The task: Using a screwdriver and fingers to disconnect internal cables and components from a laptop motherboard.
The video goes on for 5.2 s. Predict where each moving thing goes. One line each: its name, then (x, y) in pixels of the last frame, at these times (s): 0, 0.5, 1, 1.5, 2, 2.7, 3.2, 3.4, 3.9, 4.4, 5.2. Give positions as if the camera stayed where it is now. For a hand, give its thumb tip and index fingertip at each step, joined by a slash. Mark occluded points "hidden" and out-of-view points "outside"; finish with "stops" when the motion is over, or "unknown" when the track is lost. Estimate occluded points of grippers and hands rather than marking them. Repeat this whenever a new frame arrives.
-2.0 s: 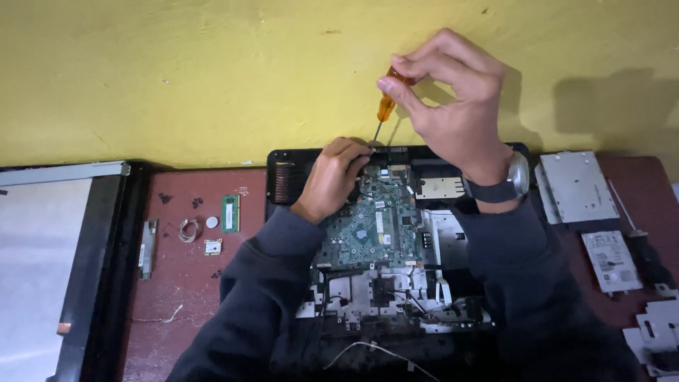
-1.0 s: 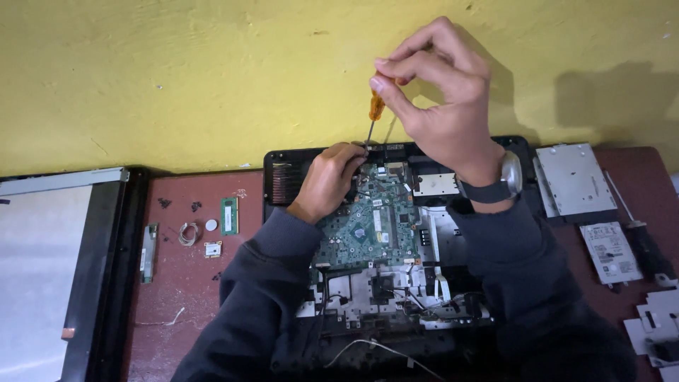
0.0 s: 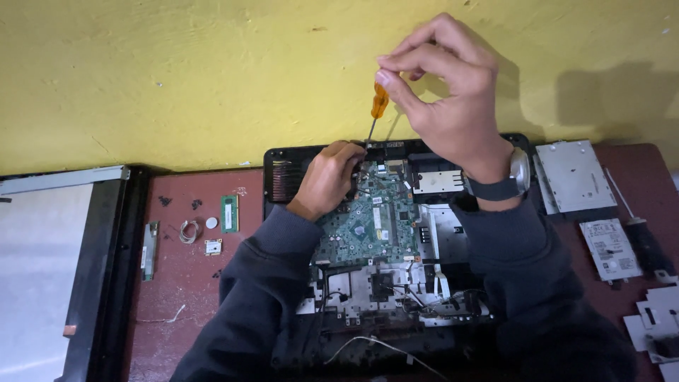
right hand: (375, 67)/(384, 64) (380, 69)/(381, 64) (392, 69)/(388, 52) (393, 70)/(384, 51) (392, 71)/(378, 61) (384, 68)/(383, 58) (395, 69)/(382, 50) (367, 84)/(377, 65) (368, 78)/(378, 67) (382, 72)/(380, 54) (370, 78)/(377, 68)

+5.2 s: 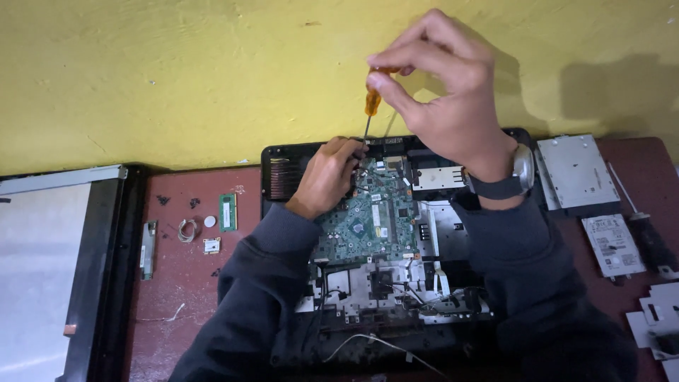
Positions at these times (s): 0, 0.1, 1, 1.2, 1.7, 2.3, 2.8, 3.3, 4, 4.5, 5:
right hand: (366, 72)/(374, 62) (382, 67)/(377, 38) (385, 69)/(378, 53) (366, 75)/(371, 61) (368, 69)/(373, 62) (385, 64)/(367, 53) (365, 78)/(368, 56) (382, 64)/(372, 48) (368, 81)/(367, 63) (370, 69)/(372, 38) (372, 67)/(371, 38)

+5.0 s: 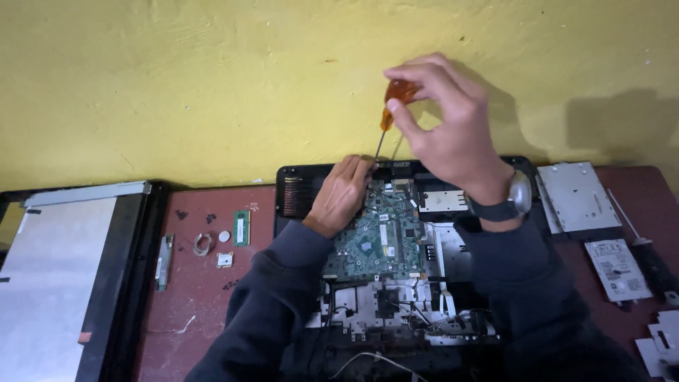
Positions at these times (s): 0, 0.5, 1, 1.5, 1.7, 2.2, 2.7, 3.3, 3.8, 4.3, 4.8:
orange-handled screwdriver: (387, 119) (431, 102) (425, 104) (419, 106) (421, 104) (471, 100) (445, 107) stops
left hand: (367, 175)/(372, 163) (222, 266)/(207, 257) (219, 297)/(216, 294) (228, 293)/(223, 285) (227, 292)/(220, 282) (312, 275)/(302, 247) (422, 169)/(424, 160) (417, 167)/(418, 164) (414, 168)/(416, 167) (415, 168)/(417, 167) (416, 172)/(421, 163)
right hand: (389, 99)/(390, 76) (440, 81)/(435, 72) unknown

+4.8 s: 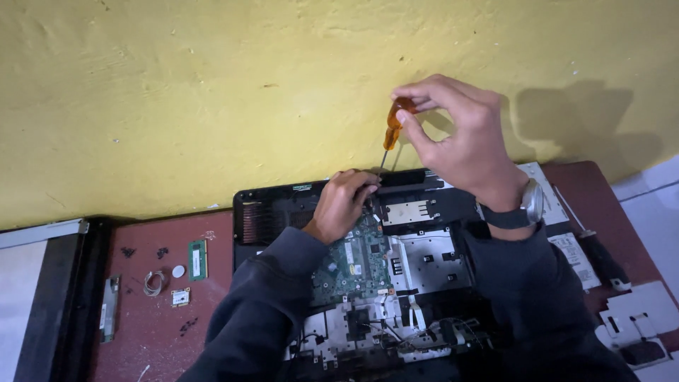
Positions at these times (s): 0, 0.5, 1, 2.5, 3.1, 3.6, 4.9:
right hand: (396, 112)/(395, 94) (393, 117)/(394, 106) (388, 118)/(397, 110) (399, 115)/(396, 107) (388, 113)/(395, 106) (386, 118)/(390, 107) (396, 111)/(394, 97)

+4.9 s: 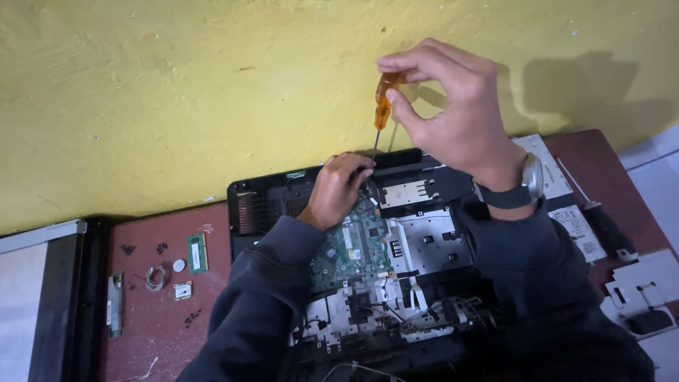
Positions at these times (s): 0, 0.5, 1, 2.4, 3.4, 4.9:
right hand: (385, 87)/(380, 72) (385, 85)/(380, 78) (372, 95)/(379, 85) (372, 91)/(385, 83) (387, 88)/(383, 75) (380, 103)/(374, 83)

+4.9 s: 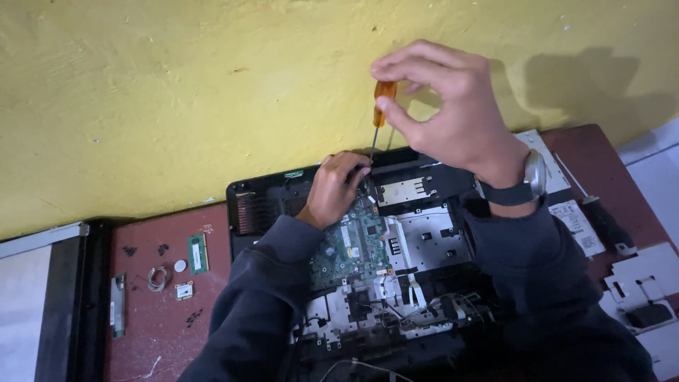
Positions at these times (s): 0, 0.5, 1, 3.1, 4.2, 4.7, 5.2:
orange-handled screwdriver: (379, 115) (381, 108) (389, 105) (503, 151) (596, 163) (538, 237) (529, 271)
left hand: (367, 170)/(369, 163) (357, 181)/(371, 165) (374, 178)/(370, 171) (185, 336)/(178, 334) (305, 361)/(304, 337) (339, 230)/(345, 220) (347, 203)/(345, 195)
right hand: (378, 99)/(372, 79) (380, 95)/(378, 64) (388, 83)/(393, 50) (514, 124)/(524, 82) (620, 208)/(627, 197) (547, 250)/(563, 255) (537, 256)/(545, 256)

